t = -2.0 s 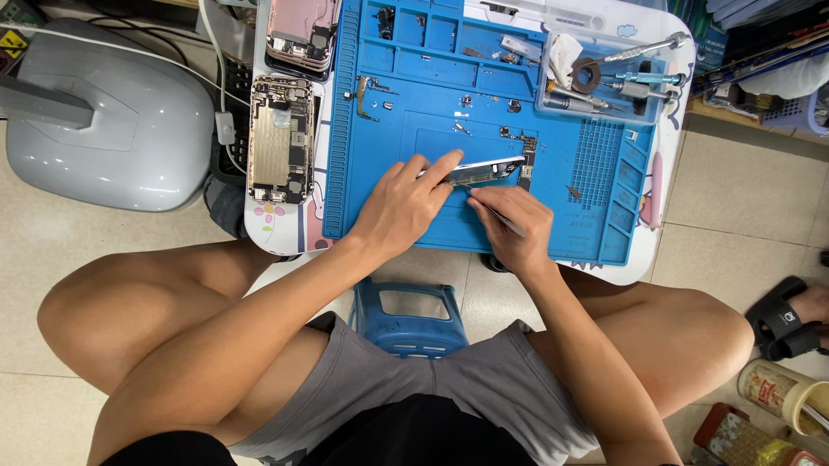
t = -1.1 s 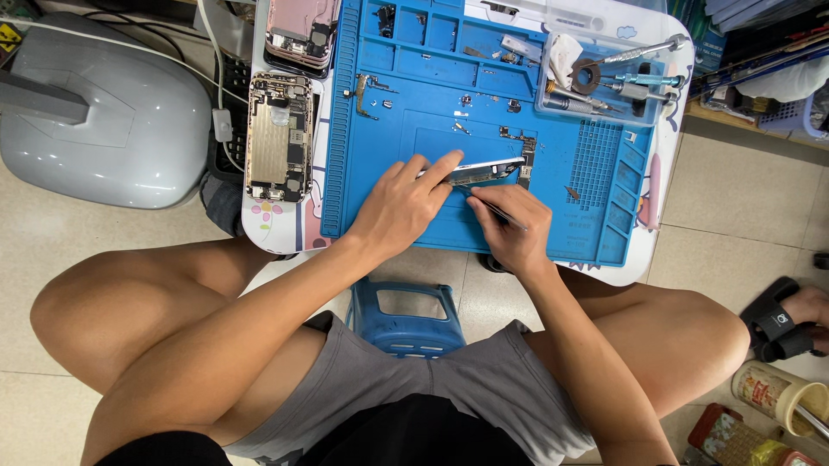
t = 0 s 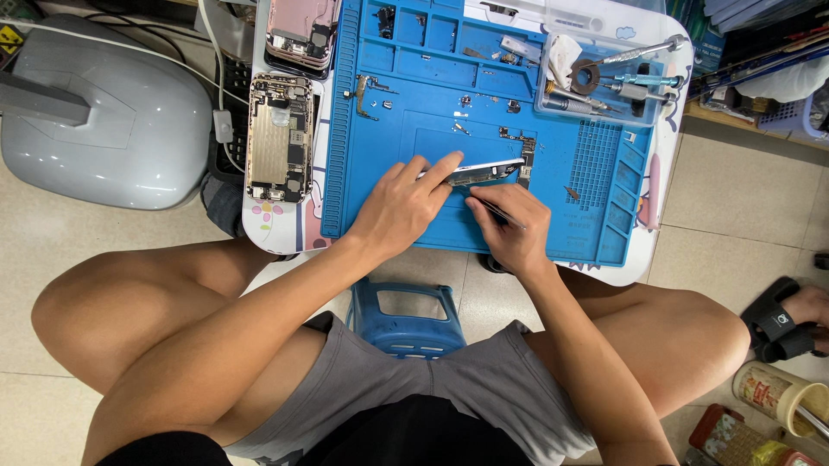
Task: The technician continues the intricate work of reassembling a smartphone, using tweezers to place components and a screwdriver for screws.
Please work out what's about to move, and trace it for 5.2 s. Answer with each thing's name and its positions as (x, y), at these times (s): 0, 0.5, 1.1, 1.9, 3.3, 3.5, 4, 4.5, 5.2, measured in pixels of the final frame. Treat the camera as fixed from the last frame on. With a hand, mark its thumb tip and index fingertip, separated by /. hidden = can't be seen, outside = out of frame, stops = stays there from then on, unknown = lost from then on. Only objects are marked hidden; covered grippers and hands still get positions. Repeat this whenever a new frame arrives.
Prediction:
silver curved tweezers: (497, 212) (500, 212) (643, 176) (635, 169) (626, 174) stops
blue precision screwdriver: (642, 80) (642, 80) (642, 80) (642, 80) (603, 138) (590, 144) (552, 167) (491, 172) (490, 173)
right hand: (472, 195)/(466, 190) (472, 194)/(468, 190) (611, 183)/(600, 161) (594, 188)/(591, 168) (611, 133)/(620, 124) (582, 147)/(587, 140) (539, 158)/(532, 170) (483, 163)/(488, 171) (477, 166)/(483, 173)

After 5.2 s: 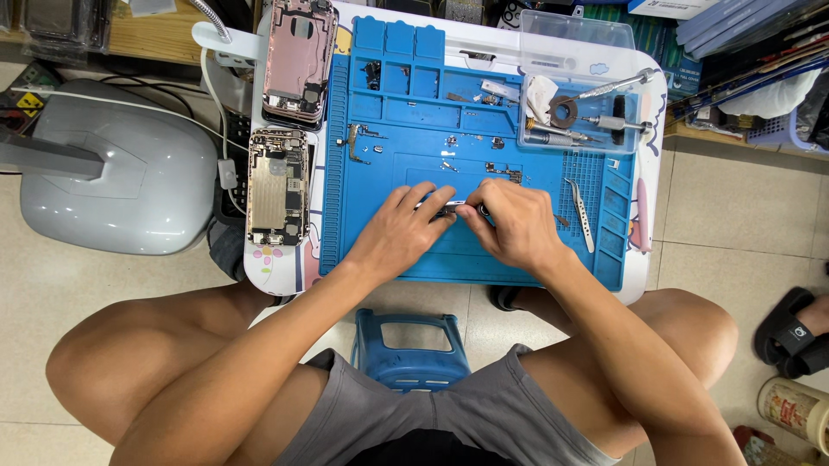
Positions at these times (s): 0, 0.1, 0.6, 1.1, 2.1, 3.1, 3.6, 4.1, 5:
blue precision screwdriver: (477, 210) (477, 210) (476, 211) (477, 210) (499, 200) (578, 205) (551, 207) (514, 225) (514, 224)
left hand: (444, 217)/(437, 221) (445, 217)/(438, 220) (445, 216)/(441, 220) (445, 215)/(440, 220) (461, 232)/(458, 225) (459, 233)/(457, 233) (462, 240)/(456, 237) (463, 236)/(457, 235) (465, 233)/(458, 233)
right hand: (464, 204)/(471, 210) (463, 203)/(472, 210) (463, 203)/(472, 210) (463, 203)/(472, 210) (512, 165)/(502, 191) (554, 189)/(585, 196) (527, 204)/(535, 203) (500, 219)/(496, 227) (499, 217)/(495, 224)

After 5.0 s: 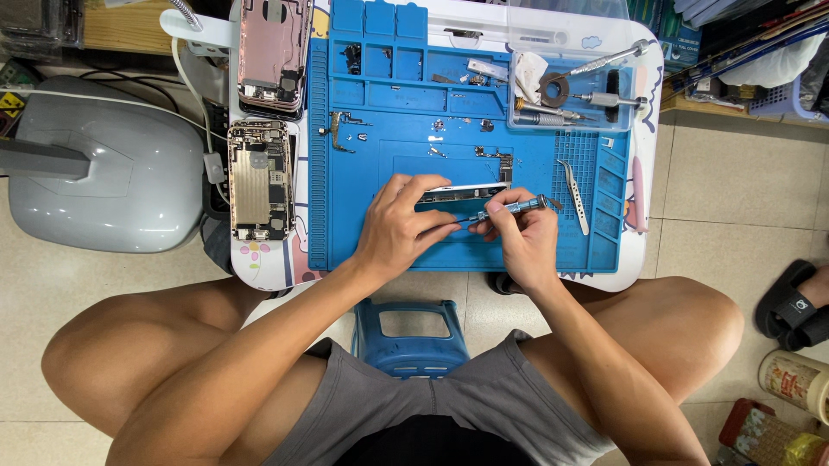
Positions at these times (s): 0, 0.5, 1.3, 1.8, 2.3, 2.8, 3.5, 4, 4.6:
blue precision screwdriver: (505, 210) (505, 210) (525, 200) (510, 184) (497, 171) (490, 179) (481, 184) (468, 188) (465, 187)
left hand: (456, 220)/(449, 221) (455, 221)/(448, 221) (440, 214)/(434, 213) (439, 218)/(435, 207) (437, 222)/(436, 207) (429, 232)/(430, 209) (430, 227)/(430, 205) stops
right hand: (490, 203)/(486, 210) (492, 204)/(488, 211) (508, 194)/(514, 197) (512, 167)/(505, 185) (513, 145)/(497, 165) (477, 163)/(482, 179) (471, 175)/(479, 182) (457, 178)/(466, 186) (452, 179)/(462, 186)

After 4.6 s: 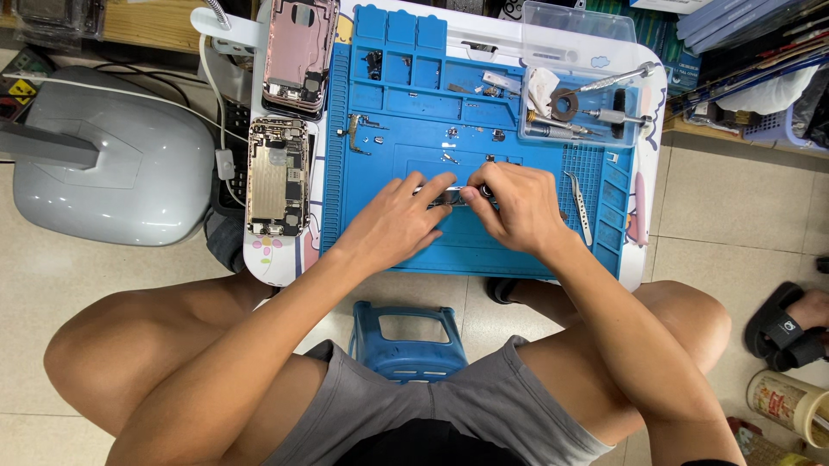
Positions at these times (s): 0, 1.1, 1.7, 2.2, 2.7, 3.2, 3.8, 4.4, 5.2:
blue precision screwdriver: (478, 193) (458, 194) (474, 183) (462, 193) stops
left hand: (436, 229)/(441, 212) (436, 229)/(439, 212) (440, 224)/(436, 212) (439, 222)/(436, 212) (434, 212)/(436, 207) stops
right hand: (466, 185)/(475, 192) (462, 182)/(454, 179) (460, 167)/(453, 164) (460, 169)/(459, 169) (458, 166)/(462, 164) (465, 169)/(466, 165) (465, 187)/(460, 175) (462, 173)/(464, 173) (464, 182)/(461, 177)

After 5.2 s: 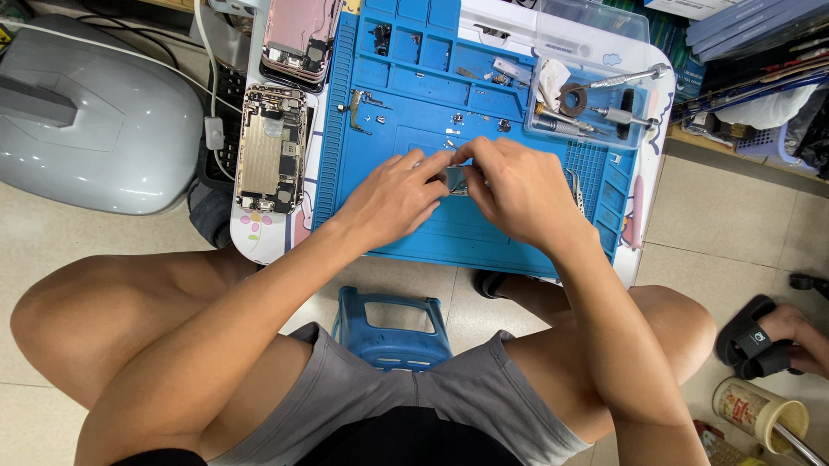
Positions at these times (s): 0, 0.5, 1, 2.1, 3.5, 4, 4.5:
blue precision screwdriver: (462, 177) (461, 179) (465, 177) (506, 184) (485, 183) (466, 182) hidden
right hand: (468, 168)/(465, 164) (466, 171)/(466, 164) (469, 160)/(472, 163) (494, 180)/(493, 171) (476, 175)/(475, 169) (471, 172)/(468, 165) (461, 152)/(455, 141)

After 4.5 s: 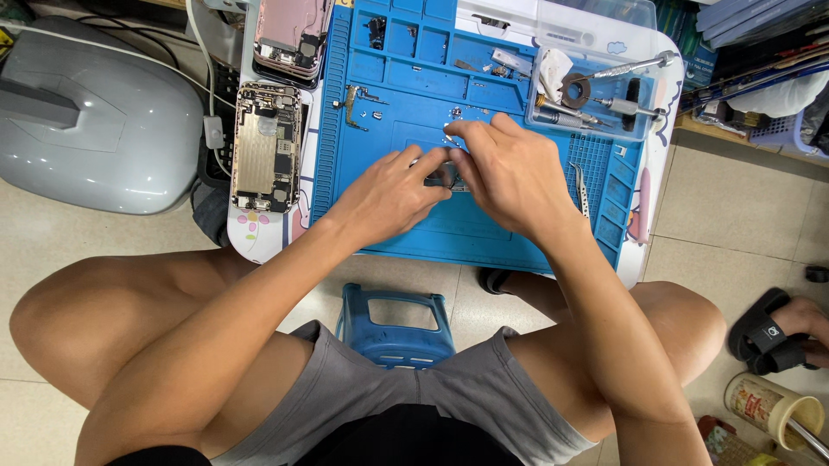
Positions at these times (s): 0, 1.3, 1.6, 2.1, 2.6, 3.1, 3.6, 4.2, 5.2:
right hand: (458, 148)/(452, 136) (468, 157)/(460, 146) (464, 154)/(459, 148) (472, 157)/(462, 145) (471, 161)/(455, 150) (471, 159)/(467, 154) (459, 160)/(460, 153) (454, 163)/(456, 152) (453, 169)/(452, 156)

